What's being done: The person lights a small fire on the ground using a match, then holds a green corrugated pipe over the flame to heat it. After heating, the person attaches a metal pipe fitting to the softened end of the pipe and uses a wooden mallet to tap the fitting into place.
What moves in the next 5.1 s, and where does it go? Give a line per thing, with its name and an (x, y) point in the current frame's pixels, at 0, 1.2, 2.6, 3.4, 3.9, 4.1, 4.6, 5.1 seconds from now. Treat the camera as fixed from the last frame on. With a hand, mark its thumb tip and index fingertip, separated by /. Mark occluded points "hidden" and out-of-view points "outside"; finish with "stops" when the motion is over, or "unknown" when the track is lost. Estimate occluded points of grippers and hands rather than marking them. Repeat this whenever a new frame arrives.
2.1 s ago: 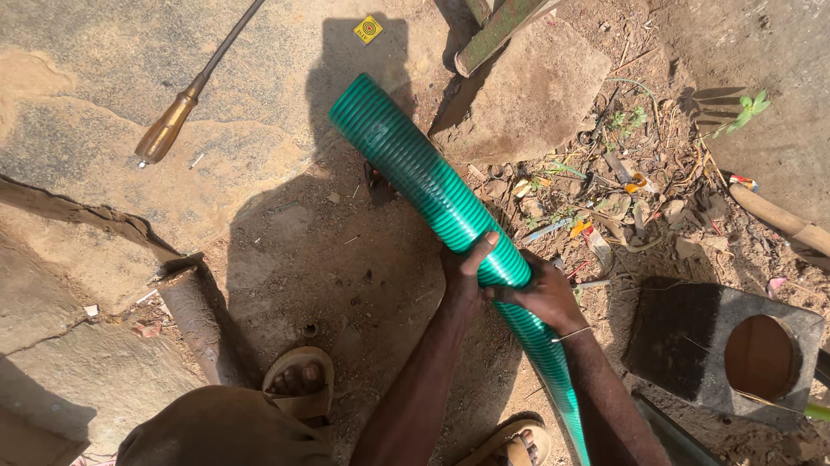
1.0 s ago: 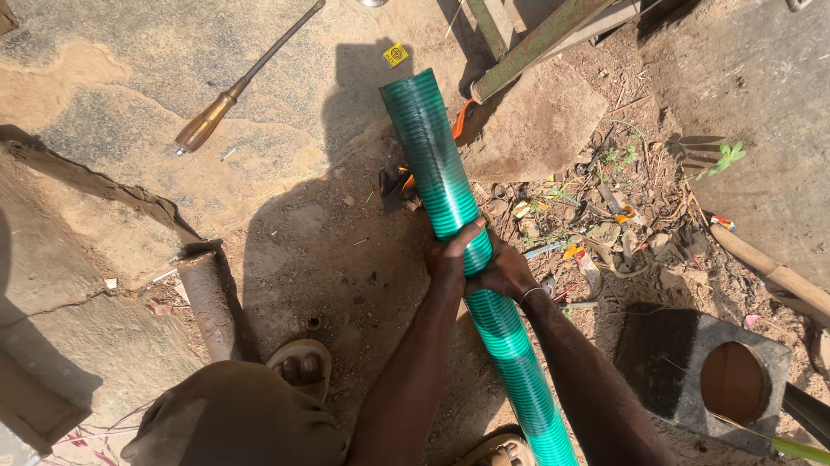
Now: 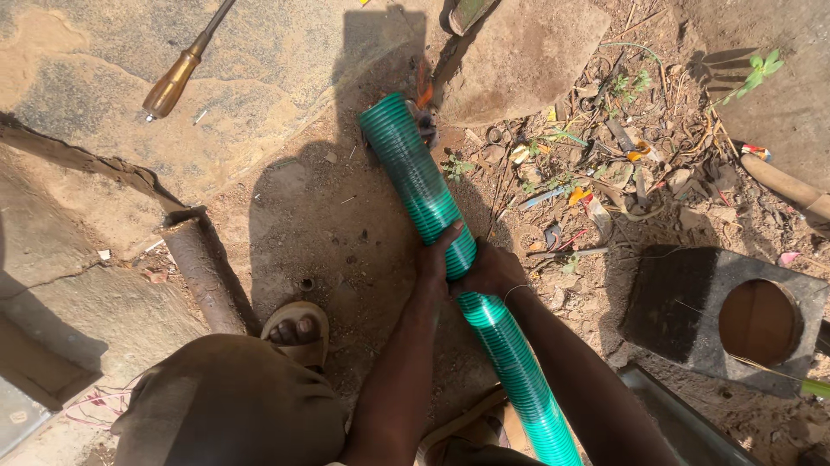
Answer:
green corrugated pipe: (444, 227) (500, 197) (493, 200) (496, 220) (472, 211) (467, 209) (458, 212) (497, 211)
left hand: (460, 226)/(457, 226) (526, 205)/(509, 195) (494, 218)/(520, 197) (498, 256)/(505, 209) (493, 205)/(465, 198) (490, 206)/(461, 205) (478, 209)/(455, 207) (506, 222)/(500, 193)
right hand: (457, 295)/(477, 251) (515, 277)/(530, 244) (513, 278)/(562, 241) (507, 305)/(548, 236) (497, 278)/(494, 246) (492, 275)/(488, 248) (490, 278)/(487, 252) (519, 283)/(533, 215)

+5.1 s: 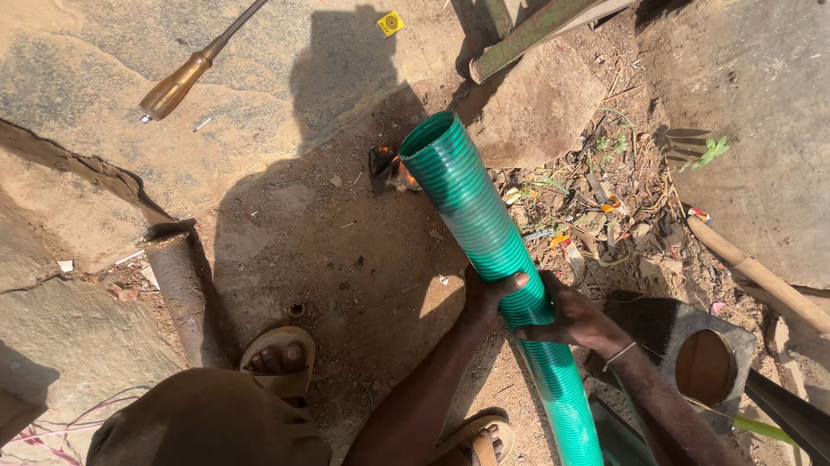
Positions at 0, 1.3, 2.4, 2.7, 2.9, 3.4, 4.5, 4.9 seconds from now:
green corrugated pipe: (506, 261) (545, 309) (504, 285) (529, 263) (478, 297) (527, 308) (463, 271) (470, 267)
left hand: (521, 276)/(511, 245) (540, 296)/(526, 254) (515, 276)/(526, 244) (680, 349)/(582, 286) outside/(585, 355) (557, 264)/(515, 247) (482, 292)/(474, 261) (479, 290)/(482, 264)
right hand: (522, 332)/(534, 266) (513, 267)/(572, 171) (559, 399)/(557, 357) (640, 408)/(575, 350) (614, 404)/(530, 358) (535, 381)/(539, 335) (486, 389)/(523, 331) (488, 389)/(529, 330)

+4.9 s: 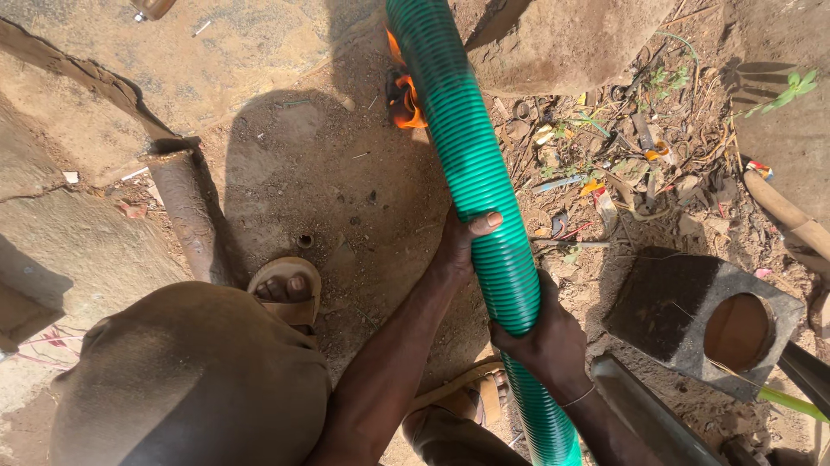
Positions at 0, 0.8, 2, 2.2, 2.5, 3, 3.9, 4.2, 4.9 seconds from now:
green corrugated pipe: (486, 197) (507, 193) (604, 232) (625, 202) (582, 165) (470, 192) (470, 184) (474, 191) (493, 241)
left hand: (494, 220)/(500, 195) (527, 216)/(524, 184) (654, 144)/(582, 140) (656, 122)/(614, 112) (596, 76)/(578, 65) (474, 198)/(478, 171) (472, 202)/(485, 189) (482, 223)/(492, 205) (484, 226)/(496, 207)
right hand: (494, 325)/(544, 268) (532, 323)/(548, 262) (625, 365)/(593, 310) (671, 426)/(668, 332) (626, 362)/(638, 307) (502, 355)/(525, 303) (492, 348)/(521, 299) (498, 353)/(523, 307) (507, 367)/(533, 319)

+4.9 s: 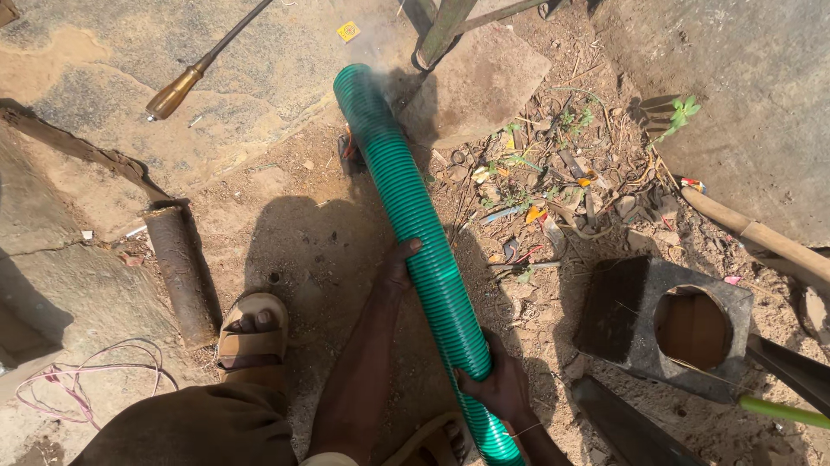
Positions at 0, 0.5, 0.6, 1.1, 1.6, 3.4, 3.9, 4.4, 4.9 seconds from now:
green corrugated pipe: (431, 256) (425, 263) (428, 265) (474, 229) (492, 287) (10, 236) (137, 212) (223, 195) (245, 261)
left hand: (419, 242)/(434, 230) (411, 238)/(425, 228) (410, 238)/(424, 226) (473, 234)/(465, 193) (454, 208)/(527, 237) (113, 265)/(126, 304) unknown
right hand: (457, 373)/(480, 327) (454, 367)/(477, 320) (456, 369)/(477, 322) (527, 356)/(530, 318) (535, 376)/(586, 301) outside outside outside outside

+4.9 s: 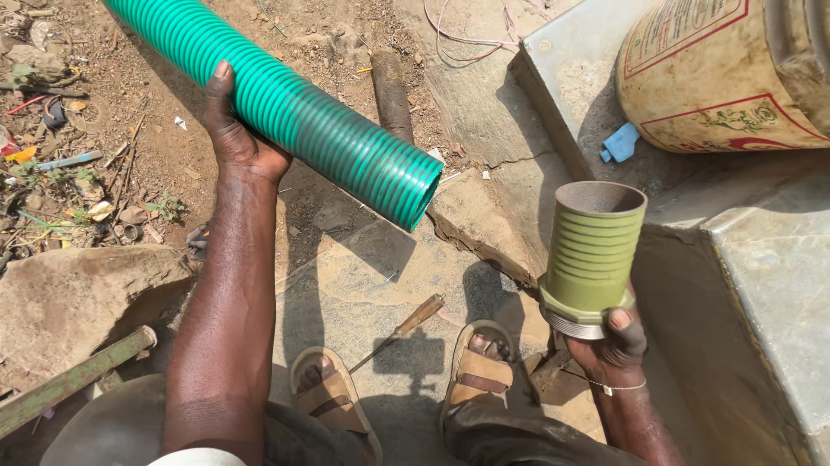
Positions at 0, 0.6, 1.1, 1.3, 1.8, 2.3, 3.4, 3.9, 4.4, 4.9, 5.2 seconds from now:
green corrugated pipe: (272, 97) (297, 117) (287, 119) (294, 117) (294, 122) (292, 119) (286, 113) (303, 113) (321, 125) (331, 132) (320, 135)
olive green metal pipe fitting: (591, 259) (499, 239) (478, 228) (477, 228) (468, 230) (469, 232) (443, 205) (453, 209) (448, 215) (452, 227) (458, 224)
left hand: (219, 67)/(255, 56) (252, 84)/(279, 79) (241, 78)/(273, 74) (241, 76)/(274, 72) (238, 80)/(269, 72) (228, 83)/(266, 73) (193, 82)/(242, 59) (227, 88)/(272, 72) (371, 187)/(376, 152) (449, 253)/(460, 202) (467, 237)/(471, 204)
right hand: (623, 319)/(585, 252) (516, 280)/(553, 223) (489, 264)/(531, 212) (480, 264)/(533, 218) (467, 264)/(525, 228) (464, 268)/(516, 217) (479, 225)/(476, 207) (508, 221)/(498, 204) (529, 210)/(518, 199) (526, 220)/(516, 208) (552, 185)/(522, 182)

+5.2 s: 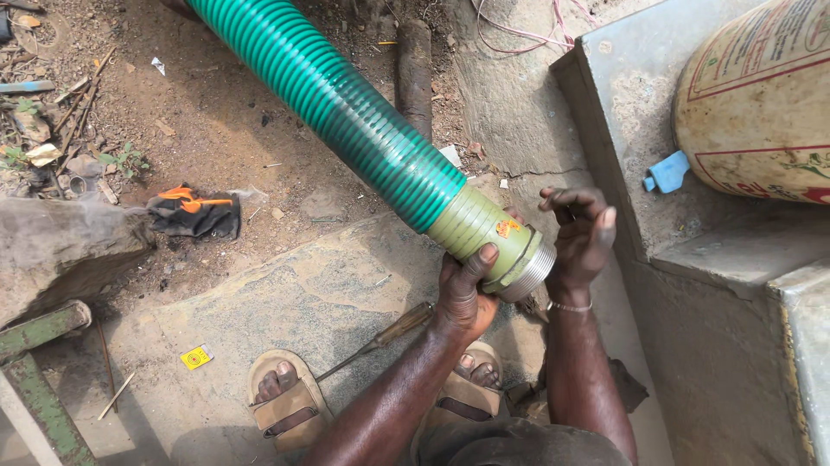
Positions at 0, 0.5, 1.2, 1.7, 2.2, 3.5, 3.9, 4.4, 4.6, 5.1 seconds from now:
green corrugated pipe: (331, 104) (318, 84) (340, 113) (345, 85) (340, 108) (333, 101) (320, 93) (332, 93) (316, 83) (323, 90)
olive green metal pipe fitting: (490, 239) (485, 255) (486, 237) (475, 235) (475, 242) (478, 225) (468, 211) (478, 215) (460, 200) (466, 207)
short wooden log (mallet): (414, 80) (414, 80) (610, 332) (553, 323) (525, 298) (533, 292) (537, 286) (597, 364) (538, 277) (633, 390)
left hand: (491, 255)/(494, 215) (481, 266)/(478, 227) (489, 241)/(478, 201) (479, 239)/(470, 192) (485, 245)/(477, 200) (482, 221)/(479, 183) (478, 212)/(478, 176) (475, 210)/(470, 171) (470, 204)/(477, 173) (463, 199)/(477, 168)
right hand: (596, 208)/(556, 199) (394, 140)/(444, 85) (561, 358)/(591, 317) (489, 327)/(547, 312) (450, 302)/(530, 314) (472, 304)/(542, 317) (469, 294)/(548, 301) (517, 313)/(569, 323) (473, 289)/(554, 302) (538, 328)/(597, 337)

